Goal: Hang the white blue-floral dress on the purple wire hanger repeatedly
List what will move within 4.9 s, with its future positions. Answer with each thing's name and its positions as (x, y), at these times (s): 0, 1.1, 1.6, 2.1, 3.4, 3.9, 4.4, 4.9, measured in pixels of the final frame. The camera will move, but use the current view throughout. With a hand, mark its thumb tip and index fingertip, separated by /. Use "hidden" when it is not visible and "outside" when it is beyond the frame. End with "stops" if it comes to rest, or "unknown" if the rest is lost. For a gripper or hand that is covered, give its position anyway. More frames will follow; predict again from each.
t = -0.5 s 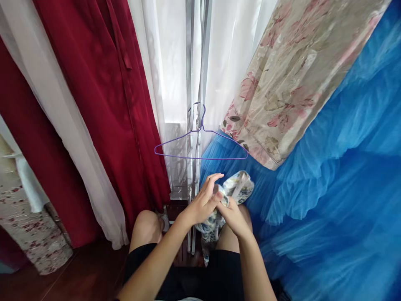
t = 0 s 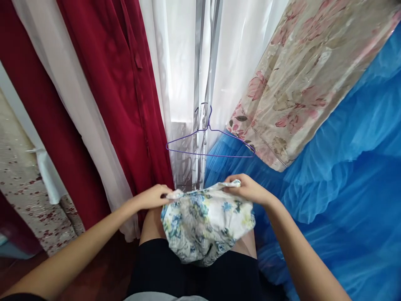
white dress with blue floral print: (206, 224) (199, 188) (207, 189) (197, 193) hidden hidden (185, 195) (182, 193)
purple wire hanger: (210, 140) (209, 141) (206, 139) (205, 141) hidden hidden (191, 145) (191, 145)
left hand: (176, 202)/(171, 204) (184, 147)/(183, 144) (164, 143)/(167, 144) (155, 152)/(158, 153) unknown
right hand: (223, 190)/(224, 192) (237, 160)/(248, 140) (245, 149)/(241, 156) (244, 150)/(236, 154) (238, 262)/(230, 228) (228, 238)/(218, 240) (211, 205)/(209, 207) (210, 199)/(211, 208)

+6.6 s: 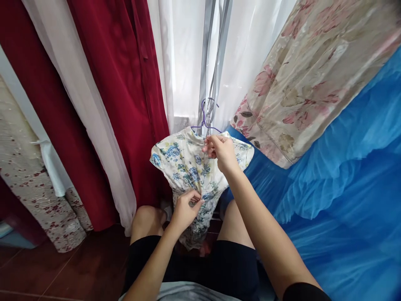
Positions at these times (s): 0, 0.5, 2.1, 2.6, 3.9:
white dress with blue floral print: (198, 181) (198, 178) (195, 184) (207, 229) (203, 184)
left hand: (203, 199)/(202, 202) (205, 205)/(207, 207) (148, 164)/(147, 168) (221, 197)/(222, 198) (164, 178)/(156, 181)
right hand: (208, 137)/(205, 142) (204, 144)/(207, 143) (204, 178)/(203, 172) (201, 229)/(199, 208) (217, 136)/(226, 136)

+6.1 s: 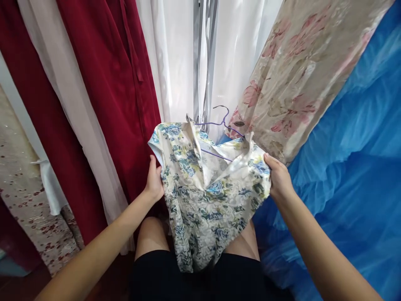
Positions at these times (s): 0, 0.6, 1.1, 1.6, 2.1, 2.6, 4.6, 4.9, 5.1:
white dress with blue floral print: (207, 194) (202, 204) (193, 198) (196, 194) (214, 183) (206, 186) (202, 192) (205, 192) (208, 190)
purple wire hanger: (216, 139) (205, 152) stops
left hand: (155, 154)/(176, 158) (171, 200)/(170, 195) (169, 206)/(166, 200) (180, 214)/(165, 204) (213, 222)/(215, 225) (204, 229)/(213, 222) unknown
right hand: (261, 155)/(261, 155) (257, 163)/(259, 159) (200, 203)/(201, 211) (212, 213)/(213, 218) (220, 207)/(220, 214) (211, 157)/(212, 162) (202, 180)/(204, 183) (210, 186)/(209, 180) (207, 191)/(207, 180)

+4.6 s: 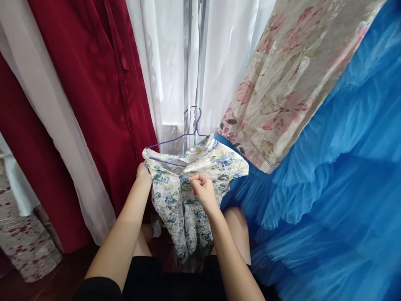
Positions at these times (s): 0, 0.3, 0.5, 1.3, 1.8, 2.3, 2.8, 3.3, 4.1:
white dress with blue floral print: (188, 192) (192, 193) (195, 190) (212, 186) (213, 233) (193, 237) (182, 207) (173, 200) (193, 201)
right hand: (189, 180)/(191, 183) (197, 186)/(197, 180) (194, 192)/(195, 180) (208, 198)/(207, 189) (211, 205)/(213, 212) unknown

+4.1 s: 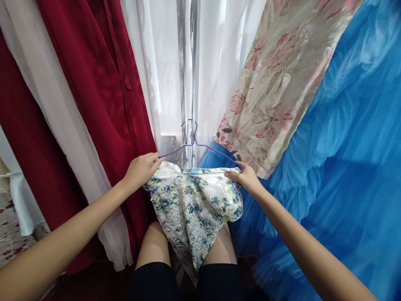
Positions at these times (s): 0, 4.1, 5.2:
white dress with blue floral print: (194, 209) (180, 208) (184, 195)
purple wire hanger: (195, 156) (178, 161) (178, 161)
left hand: (164, 159)/(163, 159) (171, 232)/(176, 226) (204, 240)/(209, 245)
right hand: (226, 172)/(235, 161) (202, 214)/(201, 226) (194, 156)/(198, 163)

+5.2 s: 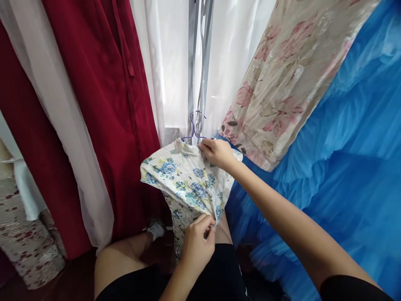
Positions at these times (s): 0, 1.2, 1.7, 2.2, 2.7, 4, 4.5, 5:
white dress with blue floral print: (191, 186) (195, 181) (201, 240) (222, 236) (196, 203) (194, 182) (114, 247) (198, 197)
purple wire hanger: (193, 144) (193, 144) (193, 144) (193, 144) (193, 144) (194, 137) (124, 181) (207, 141)
left hand: (210, 228)/(215, 232) (150, 180)/(149, 182) (203, 203)/(207, 205) (197, 241)/(196, 243) (166, 181)/(170, 184) (162, 137)/(161, 132) (152, 132)/(157, 155) (161, 153)/(173, 157)
right hand: (201, 148)/(205, 155) (201, 184)/(197, 189) (200, 229)/(201, 221) (235, 205)/(237, 212) (212, 146)/(213, 148) (235, 134)/(237, 142) (197, 171)/(193, 157) (252, 159)/(248, 164)

